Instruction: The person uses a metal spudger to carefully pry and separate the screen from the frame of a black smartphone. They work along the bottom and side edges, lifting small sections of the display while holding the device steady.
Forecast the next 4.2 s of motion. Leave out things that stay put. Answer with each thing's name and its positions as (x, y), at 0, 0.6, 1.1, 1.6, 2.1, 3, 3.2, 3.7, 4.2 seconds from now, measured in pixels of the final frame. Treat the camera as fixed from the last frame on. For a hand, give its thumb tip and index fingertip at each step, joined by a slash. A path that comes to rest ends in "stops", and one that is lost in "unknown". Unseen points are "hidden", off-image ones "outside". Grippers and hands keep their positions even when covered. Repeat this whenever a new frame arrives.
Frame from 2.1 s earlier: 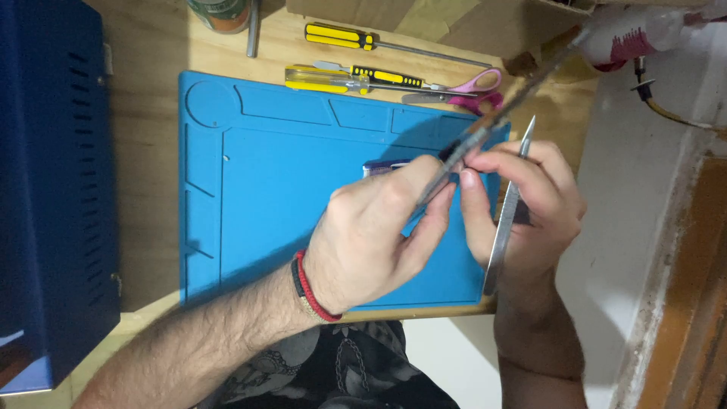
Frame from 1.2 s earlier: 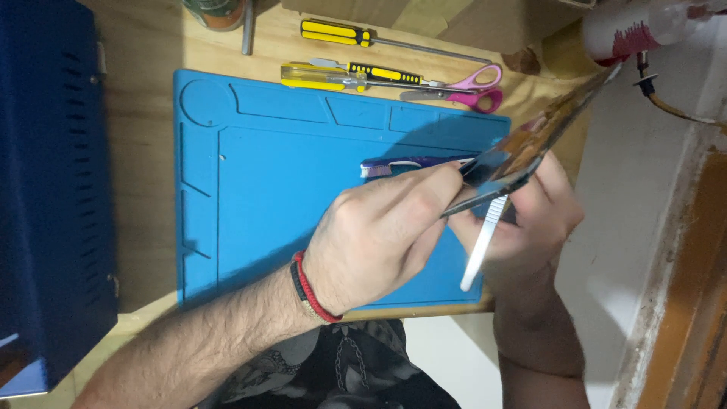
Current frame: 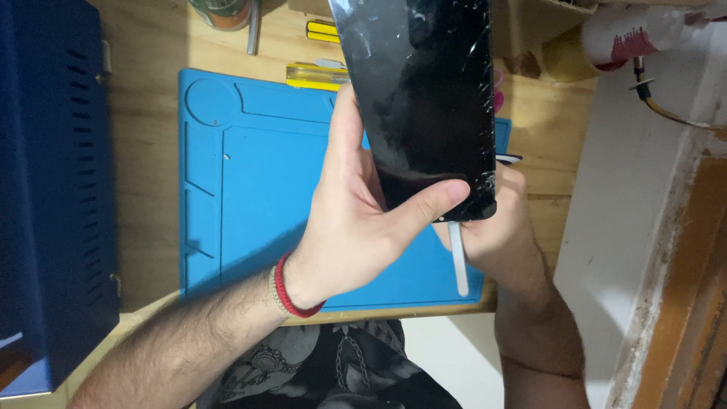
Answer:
black smartphone with cracked screen: (423, 100) (460, 95) (544, 147) (546, 140) (456, 105) (452, 94) (490, 86) (530, 137) (532, 117)
metal scalpel-like spudger: (456, 233) (537, 218) (504, 214) (490, 208) (504, 204) (536, 217) (523, 215) (499, 211) (502, 214)
left hand: (462, 185)/(400, 70) (464, 193)/(421, 140) (436, 199)/(470, 175) (436, 194)/(476, 164) (462, 191)/(429, 75) (454, 176)/(413, 91) (449, 184)/(442, 107) (451, 193)/(472, 162) (452, 193)/(470, 150)
right hand: (432, 203)/(462, 204) (490, 183)/(490, 179) (469, 191)/(491, 173) (467, 188)/(480, 193) (494, 181)/(475, 153) (486, 179)/(485, 179) (476, 176)/(481, 175) (471, 183)/(487, 189) (480, 183)/(491, 192)

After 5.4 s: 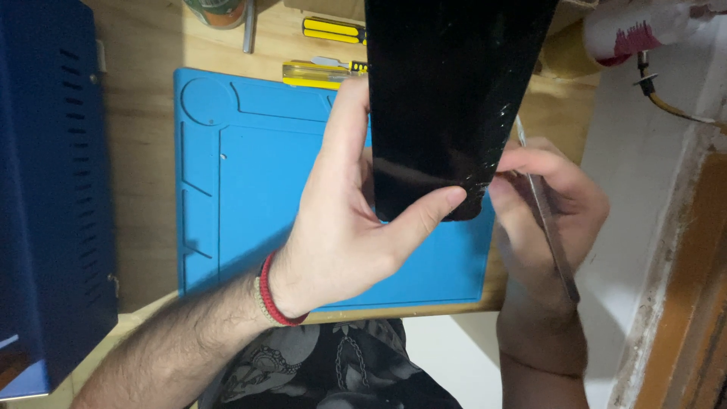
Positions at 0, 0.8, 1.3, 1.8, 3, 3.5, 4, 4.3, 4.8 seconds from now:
black smartphone with cracked screen: (448, 100) (536, 139) (536, 164) (498, 115) (488, 118) (477, 108) (435, 102) (428, 107) (418, 105)
metal scalpel-like spudger: (543, 207) (536, 219) (522, 211) (527, 207) (530, 207) (536, 208) (562, 221) (600, 210) (580, 222)
left hand: (461, 186)/(411, 74) (453, 204)/(457, 166) (437, 200)/(458, 176) (448, 194)/(435, 131) (453, 198)/(430, 140) (454, 195)/(428, 153) (458, 182)/(414, 108) (465, 196)/(405, 77) (461, 190)/(397, 81)
right hand: (492, 179)/(492, 167) (482, 193)/(497, 194) (479, 196)/(480, 185) (478, 181)/(484, 180) (476, 183)/(484, 177) (480, 184)/(484, 181) (513, 186)/(496, 165) (613, 187)/(598, 173) (532, 203)/(552, 192)

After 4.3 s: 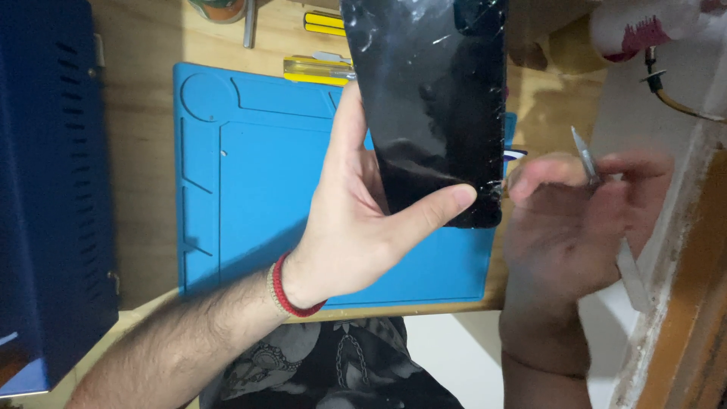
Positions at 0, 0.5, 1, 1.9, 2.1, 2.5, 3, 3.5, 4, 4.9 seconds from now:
black smartphone with cracked screen: (432, 105) (422, 103) (418, 97) (391, 120) (388, 115) (412, 104) (433, 109) (453, 109) (463, 113) (443, 110)
metal scalpel-like spudger: (607, 210) (586, 223) (593, 228) (578, 204) (576, 197) (581, 192) (587, 197) (591, 198) (589, 196) (575, 186)
left hand: (469, 195)/(408, 73) (465, 190)/(400, 77) (466, 185)/(382, 54) (465, 198)/(373, 100) (464, 192)/(370, 88) (465, 183)/(382, 62) (462, 187)/(404, 47) (463, 190)/(417, 51) (463, 196)/(429, 54) (461, 182)/(421, 40)
right hand: (621, 187)/(605, 173) (537, 202)/(557, 191) (562, 211)/(580, 209) (554, 189)/(539, 195) (547, 182)/(537, 194) (545, 181)/(557, 186) (541, 185)/(559, 188) (533, 187)/(557, 190) (525, 190)/(551, 196) (521, 182)/(540, 186)

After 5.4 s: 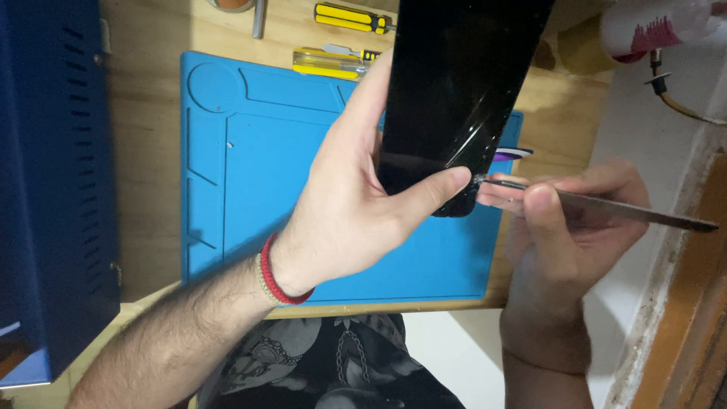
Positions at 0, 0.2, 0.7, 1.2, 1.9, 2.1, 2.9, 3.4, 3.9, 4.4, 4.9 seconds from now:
black smartphone with cracked screen: (457, 97) (460, 97) (448, 96) (436, 96) (484, 90) (479, 92) (461, 82) (397, 66) (393, 64) (447, 93) (453, 94)
metal scalpel-like spudger: (591, 202) (588, 195) (565, 174) (564, 182) (547, 194) (552, 191) (531, 176) (459, 183) (512, 179) (602, 208) (616, 202)
left hand: (470, 169)/(432, 36) (468, 167)/(430, 40) (465, 164)/(424, 36) (457, 160)/(414, 35) (468, 176)/(446, 62) (463, 180)/(445, 55) (462, 165)/(420, 50) (437, 122)/(353, 24) (439, 121)/(344, 8) (475, 173)/(414, 35) (476, 170)/(412, 34)
right hand: (540, 183)/(562, 192) (536, 182)/(552, 189) (534, 171)/(539, 166) (537, 167)/(551, 167) (481, 179)/(497, 171) (486, 170)/(497, 169) (479, 168)/(486, 158) (424, 167)/(423, 164) (502, 166)/(487, 184) (616, 228)/(582, 204) (566, 193)/(575, 184)

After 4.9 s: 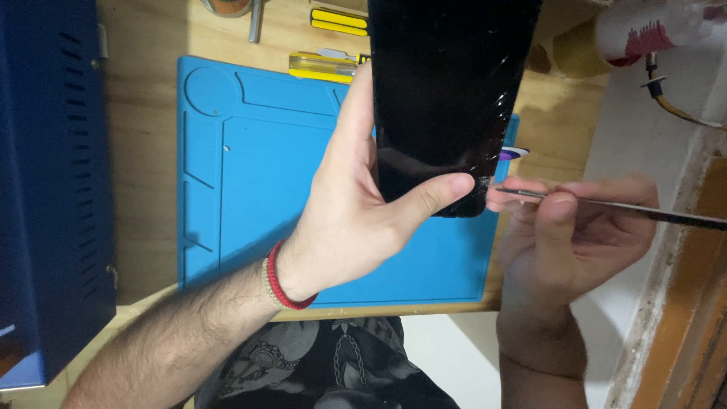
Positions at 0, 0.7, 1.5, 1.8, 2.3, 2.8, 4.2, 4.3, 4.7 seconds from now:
black smartphone with cracked screen: (445, 100) (454, 102) (471, 104) (474, 105) (483, 106) (481, 106) (439, 100) stops
metal scalpel-like spudger: (608, 207) (598, 201) (580, 183) (575, 180) (574, 178) (572, 178) (557, 178) (557, 178) (566, 182)
left hand: (468, 175)/(405, 41) (470, 179)/(430, 55) (462, 171)/(440, 175) (461, 170)/(434, 182) (461, 172)/(434, 187) (458, 172)/(434, 184) (443, 158)/(423, 167) stops
right hand: (558, 198)/(568, 188) (550, 186)/(558, 183) (518, 174)/(527, 181) (512, 174)/(519, 185) (505, 181)/(521, 183) (505, 181)/(521, 186) (501, 174)/(513, 177) (502, 173)/(511, 176) (508, 173)/(524, 175)

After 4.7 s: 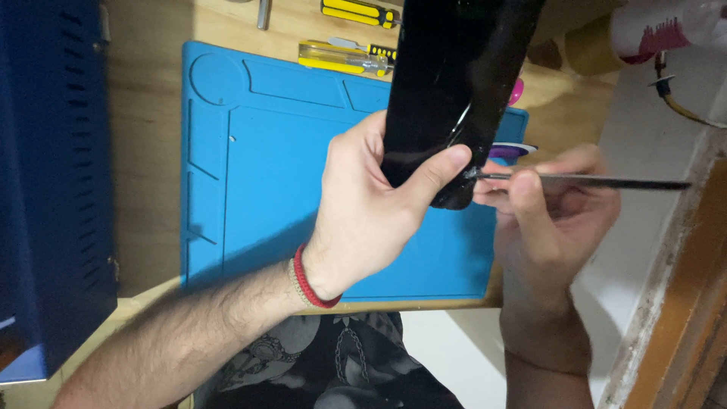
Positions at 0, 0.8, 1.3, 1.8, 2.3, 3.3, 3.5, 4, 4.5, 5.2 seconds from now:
black smartphone with cracked screen: (454, 93) (438, 88) (423, 82) (467, 88) (488, 91) (483, 137) (481, 139) (471, 143) (467, 145) (458, 142)
metal scalpel-like spudger: (579, 181) (563, 235) (561, 210) (546, 190) (544, 191) (514, 211) (511, 211) (502, 217) (501, 217) (489, 214)
left hand: (461, 149)/(438, 160) (460, 151)/(440, 145) (450, 132)/(433, 127) (474, 162)/(455, 164) (479, 172)/(457, 178) (463, 145)/(421, 186) (463, 147)/(427, 189) (455, 140)/(422, 185) (454, 139)/(424, 184) (447, 139)/(415, 180)
right hand: (521, 170)/(536, 173) (513, 198)/(546, 204) (514, 191)/(527, 195) (492, 185)/(500, 165) (489, 177)/(501, 169) (455, 208)/(462, 196) (443, 206)/(460, 195) (443, 214)/(465, 198) (444, 219)/(460, 197) (430, 207)/(449, 197)

